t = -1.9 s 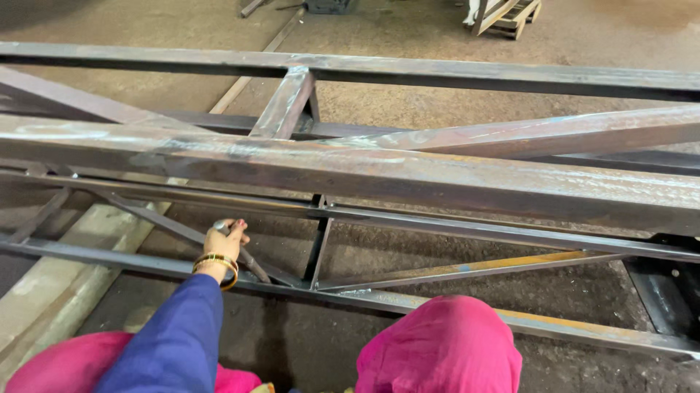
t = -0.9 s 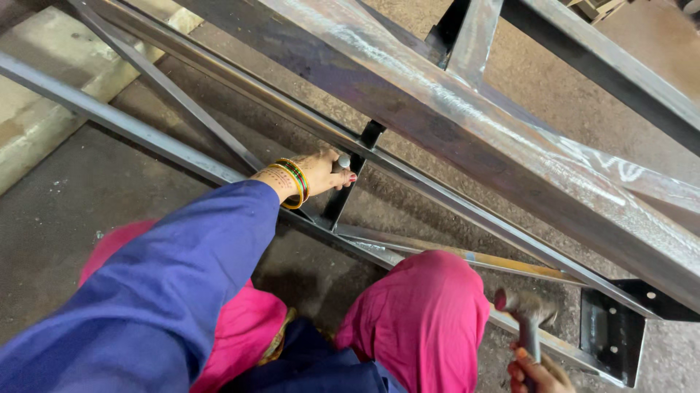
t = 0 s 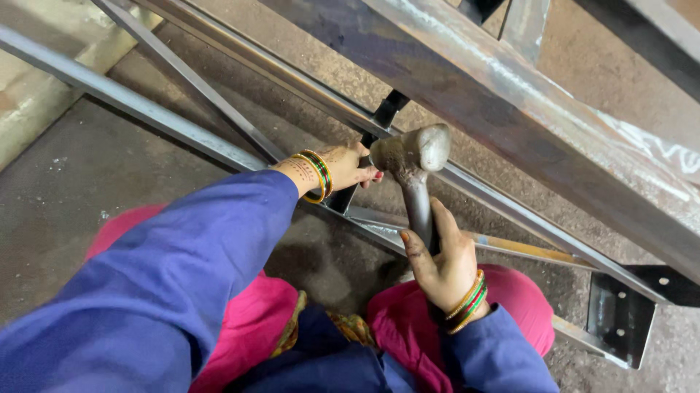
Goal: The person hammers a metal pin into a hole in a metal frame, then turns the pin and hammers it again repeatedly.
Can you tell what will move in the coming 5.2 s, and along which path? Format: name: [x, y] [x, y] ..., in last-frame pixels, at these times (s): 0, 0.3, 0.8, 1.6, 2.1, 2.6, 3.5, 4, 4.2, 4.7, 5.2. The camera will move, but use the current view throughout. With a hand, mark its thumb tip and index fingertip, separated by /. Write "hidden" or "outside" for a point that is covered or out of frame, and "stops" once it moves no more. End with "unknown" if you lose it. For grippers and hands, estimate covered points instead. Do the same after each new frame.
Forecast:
steel chisel-like pin: [363, 163] [356, 161] [363, 163] [370, 171] [377, 187] [367, 191] [375, 197] [375, 195] [375, 194] [375, 197] [375, 180]
metal-handled hammer: [418, 202] [411, 205] [418, 218] [434, 240] [444, 251] [416, 257] [433, 258] [436, 262] [438, 263] [446, 266] [444, 268]
left hand: [376, 172]/[369, 169] [372, 176]/[364, 181] [376, 179]/[369, 178] [380, 185]/[388, 177] [381, 200]/[388, 209] [371, 204]/[384, 214] [375, 217]/[376, 213] [373, 209]/[374, 196] [374, 206]/[378, 191] [369, 206]/[371, 197] [371, 191]/[374, 182]
right hand: [401, 233]/[422, 198] [399, 236]/[416, 199] [404, 243]/[419, 208] [420, 253]/[415, 236] [423, 262]/[427, 252] [396, 268]/[401, 258] [416, 267]/[417, 262] [421, 274]/[420, 263] [421, 273]/[420, 265] [429, 274]/[428, 265] [424, 274]/[424, 270]

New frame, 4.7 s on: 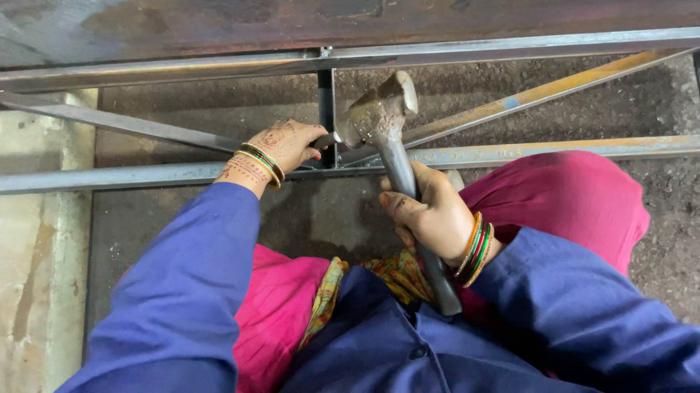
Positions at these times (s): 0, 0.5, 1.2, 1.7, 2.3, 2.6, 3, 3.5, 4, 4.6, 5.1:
steel chisel-like pin: [322, 142] [299, 129] [300, 121] [305, 181] [315, 169] [308, 169] [307, 163] [316, 170] [296, 156] stops
metal-handled hammer: [402, 178] [399, 182] [395, 184] [408, 189] [421, 177] [425, 169] [431, 177] [432, 175] [432, 172] [392, 187] [406, 190]
left hand: [321, 155]/[320, 144] [302, 143]/[301, 132] [311, 138]/[299, 115] [325, 201]/[338, 185] [345, 173]/[351, 162] [342, 170]/[348, 159] [331, 159]/[337, 149] [339, 176]/[344, 163] [318, 151]/[313, 141] [320, 155]/[311, 142] [327, 153]/[318, 143]
right hand: [385, 199]/[384, 188] [376, 203]/[380, 197] [376, 205]/[378, 199] [390, 207]/[389, 201] [410, 181]/[404, 186] [415, 170]/[414, 180] [417, 176]/[416, 183] [417, 174]/[414, 181] [415, 172]/[417, 179] [379, 210]/[383, 201] [392, 211]/[393, 202]

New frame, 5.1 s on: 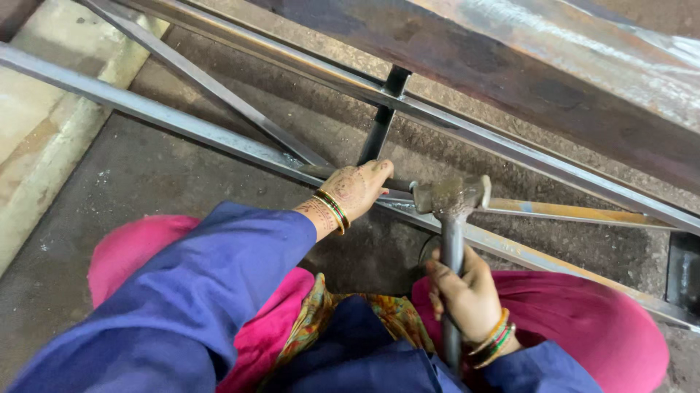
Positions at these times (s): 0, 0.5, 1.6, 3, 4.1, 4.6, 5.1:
metal-handled hammer: [452, 251] [453, 240] [489, 237] [477, 231] [457, 243] stops
left hand: [385, 185]/[382, 172] [394, 183]/[390, 169] [395, 187]/[393, 178] [397, 192]/[407, 176] [385, 177]/[393, 164] [389, 184]/[398, 172] [386, 181]/[395, 172]
right hand: [432, 264]/[434, 256] [437, 252]/[439, 244] [469, 245]/[472, 238] [462, 245]/[458, 239] [443, 251]/[448, 244] [446, 250]/[452, 242] [440, 245]/[447, 241]

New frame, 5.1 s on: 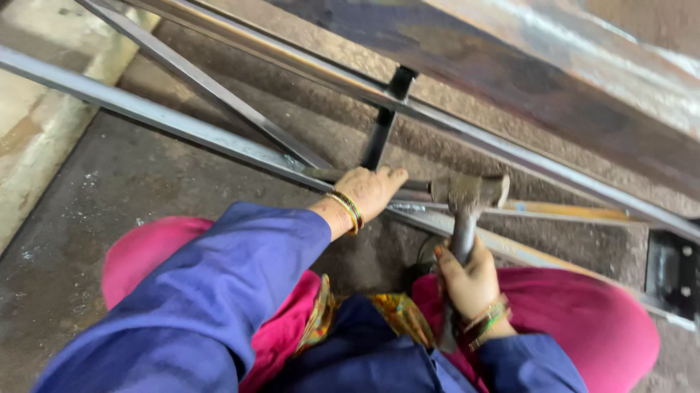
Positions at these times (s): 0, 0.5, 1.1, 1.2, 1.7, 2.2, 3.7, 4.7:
steel chisel-like pin: [370, 180] [372, 175] [377, 181] [369, 176] [374, 180] [370, 172] [341, 118] [362, 149]
metal-handled hammer: [462, 242] [513, 241] [503, 245] [463, 241] [490, 249] [467, 255] [448, 258] [452, 251]
left hand: [387, 182]/[396, 173] [391, 177]/[397, 171] [389, 184]/[397, 176] [387, 185]/[391, 177] [393, 189]/[391, 176] [389, 176]/[391, 165] [356, 134]/[350, 123] [371, 163]/[370, 152]
right hand: [443, 248]/[450, 244] [476, 239]/[485, 236] [478, 245]/[483, 245] [444, 248]/[451, 243] [469, 251]/[472, 247] [450, 259]/[450, 257] [428, 263]/[430, 263] [430, 263]/[435, 256]

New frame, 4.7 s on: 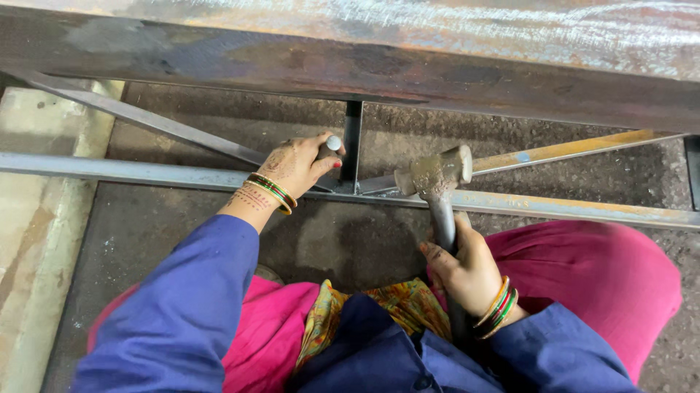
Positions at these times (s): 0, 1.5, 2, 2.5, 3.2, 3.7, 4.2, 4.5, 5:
steel chisel-like pin: [327, 151] [333, 177] [270, 137] [271, 134] [262, 174] [275, 177] [310, 151] [321, 142] [277, 136]
metal-handled hammer: [444, 227] [420, 218] [422, 227] [424, 229] [420, 232] [412, 231] [413, 227] stops
left hand: [339, 162]/[336, 151] [358, 184]/[358, 166] [296, 132]/[285, 132] [294, 133]/[283, 129] [289, 171]/[284, 163] [298, 176]/[298, 169] [320, 160]/[320, 149] [332, 153]/[329, 142] [311, 135]/[305, 133]
right hand: [424, 245]/[428, 237] [409, 226]/[418, 218] [404, 239]/[407, 238] [404, 243]/[406, 237] [401, 249]/[402, 241] [394, 247]/[394, 240] [394, 242]/[397, 233] [397, 245]/[401, 232] [400, 248]/[402, 235]

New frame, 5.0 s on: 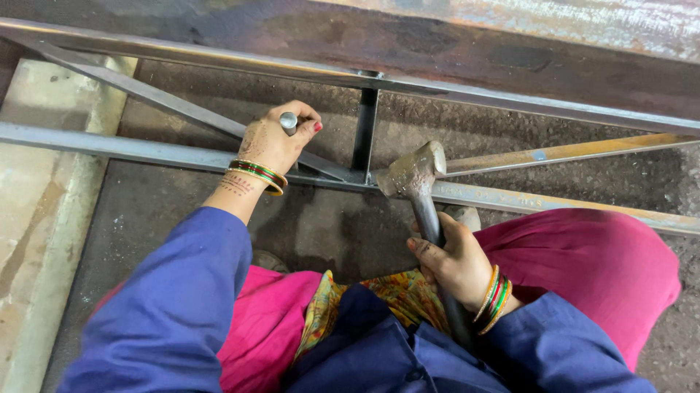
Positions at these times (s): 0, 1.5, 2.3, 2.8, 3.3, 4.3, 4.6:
steel chisel-like pin: [289, 126] [327, 170] [325, 193] [344, 190] [352, 184] [349, 177] [350, 176]
metal-handled hammer: [429, 224] [418, 208] [446, 210] [438, 208] [452, 208] [468, 211] [466, 211]
left hand: [324, 125]/[318, 123] [364, 174]/[372, 166] [370, 220]/[375, 218] [396, 208]/[391, 197] [401, 190]/[403, 184] [393, 187]/[408, 172] [394, 190]/[411, 171]
right hand: [410, 243]/[412, 231] [410, 232]/[422, 206] [429, 219]/[429, 214] [418, 223]/[420, 220] [434, 221]/[435, 215] [451, 224]/[449, 216] [450, 227]/[448, 218]

